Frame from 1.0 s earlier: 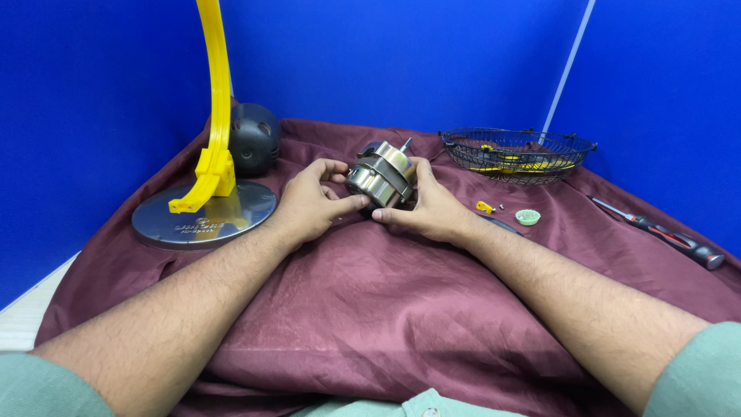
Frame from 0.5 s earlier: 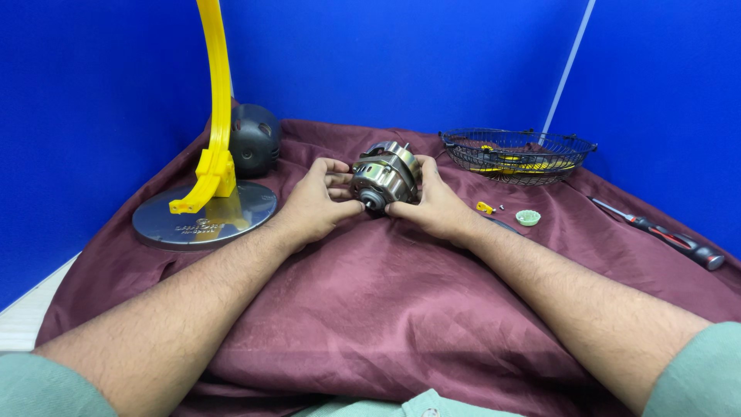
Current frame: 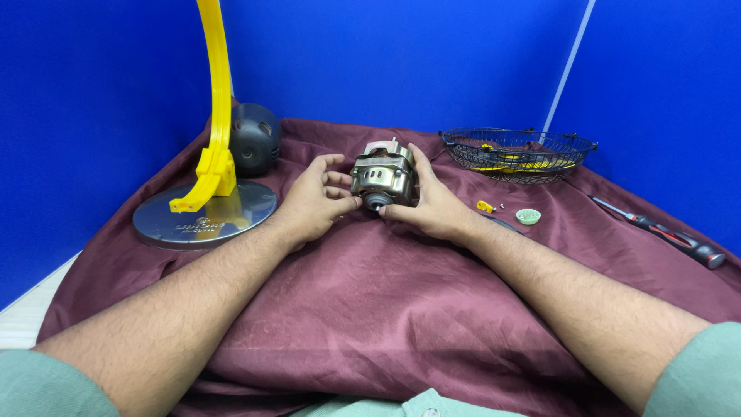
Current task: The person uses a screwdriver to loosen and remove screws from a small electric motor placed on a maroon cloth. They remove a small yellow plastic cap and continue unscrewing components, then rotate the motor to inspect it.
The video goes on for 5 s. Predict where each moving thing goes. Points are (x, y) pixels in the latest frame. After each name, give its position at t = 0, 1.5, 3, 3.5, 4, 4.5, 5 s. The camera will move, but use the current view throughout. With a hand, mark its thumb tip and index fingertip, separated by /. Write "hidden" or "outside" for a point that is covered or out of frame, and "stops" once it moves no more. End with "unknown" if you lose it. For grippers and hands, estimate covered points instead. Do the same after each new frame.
small metal electric motor: (383, 175) (385, 175) (389, 175) (394, 175) (401, 177) (406, 180) (409, 178)
left hand: (358, 203)/(344, 160) (362, 206)/(345, 160) (362, 202)/(351, 156) (362, 200)/(353, 155) (366, 215)/(367, 164) stops
right hand: (384, 213)/(407, 144) (382, 200)/(398, 156) (387, 197)/(410, 141) (390, 193)/(412, 144) (414, 170)/(406, 151) (427, 152)/(423, 152) (395, 177)/(423, 153)

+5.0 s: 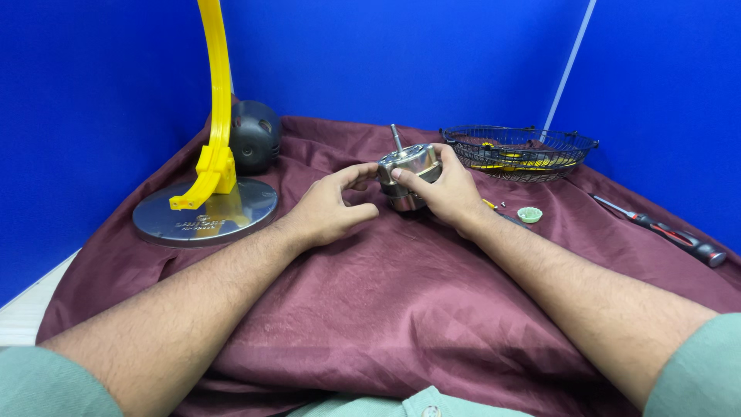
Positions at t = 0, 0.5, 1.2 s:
small metal electric motor: (410, 177) (406, 171) (393, 181)
left hand: (373, 212)/(374, 163) (380, 200)/(357, 153) (390, 219)/(364, 158)
right hand: (396, 176)/(425, 151) (418, 152)/(412, 150) (422, 146)/(387, 152)

